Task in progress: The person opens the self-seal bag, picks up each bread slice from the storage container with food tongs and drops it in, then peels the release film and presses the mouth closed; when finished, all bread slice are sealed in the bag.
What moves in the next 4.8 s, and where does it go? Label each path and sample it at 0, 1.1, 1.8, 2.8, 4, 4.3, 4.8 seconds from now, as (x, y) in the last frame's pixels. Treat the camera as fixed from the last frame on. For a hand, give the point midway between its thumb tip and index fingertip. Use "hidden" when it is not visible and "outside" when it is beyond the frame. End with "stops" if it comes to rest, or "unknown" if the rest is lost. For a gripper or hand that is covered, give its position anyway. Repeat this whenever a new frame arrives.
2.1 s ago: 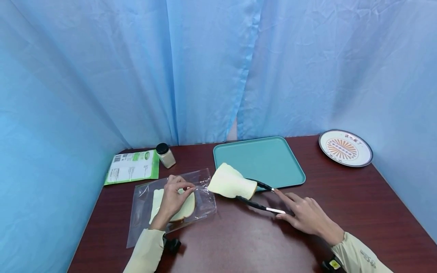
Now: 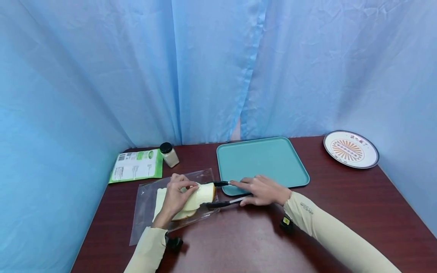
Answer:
black-tipped metal tongs: (234, 193) (215, 193) (210, 195) (214, 192) (237, 185) (250, 182) (284, 179)
white bread slice: (195, 197) (178, 201) stops
right hand: (238, 193) (220, 193) (216, 194) (217, 191) (240, 185) (255, 183) (289, 181)

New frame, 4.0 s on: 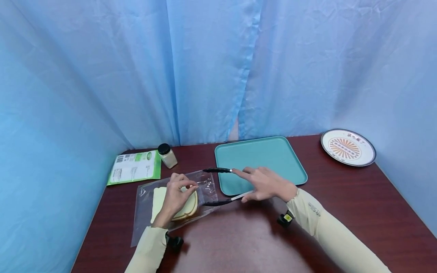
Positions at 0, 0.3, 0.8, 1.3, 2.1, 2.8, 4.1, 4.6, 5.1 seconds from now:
black-tipped metal tongs: (236, 185) (248, 181) (282, 178) (322, 188) (354, 203) (354, 202) (350, 200) stops
right hand: (238, 185) (253, 183) (287, 180) (325, 187) (358, 197) (355, 198) (350, 198) (339, 184) (294, 172)

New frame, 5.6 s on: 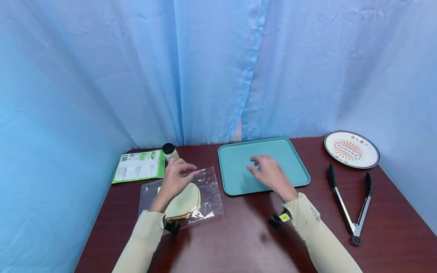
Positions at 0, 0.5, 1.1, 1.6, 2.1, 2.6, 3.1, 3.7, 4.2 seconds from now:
left hand: (202, 171) (206, 160) (212, 170) stops
right hand: (251, 164) (224, 163) (215, 166) (217, 168) (218, 168) (219, 167) (223, 169) (231, 173) (239, 174)

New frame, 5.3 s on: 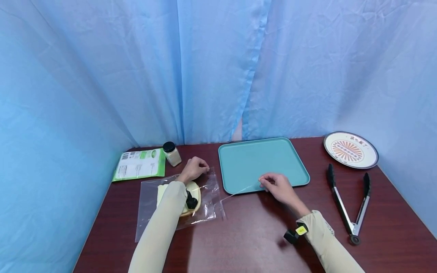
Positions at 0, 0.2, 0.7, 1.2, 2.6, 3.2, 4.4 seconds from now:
white bread slice: (179, 198) (179, 198) (179, 198) (179, 198) (179, 198) (179, 198) (177, 208)
clear self-seal plastic bag: (180, 201) (180, 201) (180, 201) (180, 201) (180, 201) (181, 200) (181, 214)
thin clear release film strip: (234, 194) (238, 195) (249, 198) (268, 198) (285, 205) stops
left hand: (212, 169) (212, 169) (212, 169) (212, 169) (212, 168) (209, 164) (184, 188)
right hand: (262, 179) (265, 180) (276, 182) (290, 186) (310, 185) (256, 203) (210, 225)

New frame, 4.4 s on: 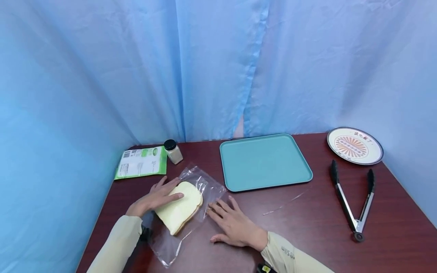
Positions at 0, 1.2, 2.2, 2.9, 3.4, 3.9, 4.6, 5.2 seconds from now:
white bread slice: (179, 206) (181, 216) (178, 217) (180, 223) (176, 219) (179, 262) (185, 238) (185, 237)
white bread slice: hidden hidden hidden (177, 211) (174, 208) (183, 252) (190, 234) (191, 234)
clear self-seal plastic bag: (182, 212) (181, 220) (178, 217) (178, 207) (175, 207) (180, 236) (190, 222) (190, 222)
left hand: (185, 186) (154, 190) (154, 189) (137, 206) (132, 212) (145, 214) (170, 186) (168, 186)
right hand: (212, 223) (215, 187) (205, 182) (209, 183) (213, 188) (216, 200) (216, 179) (216, 177)

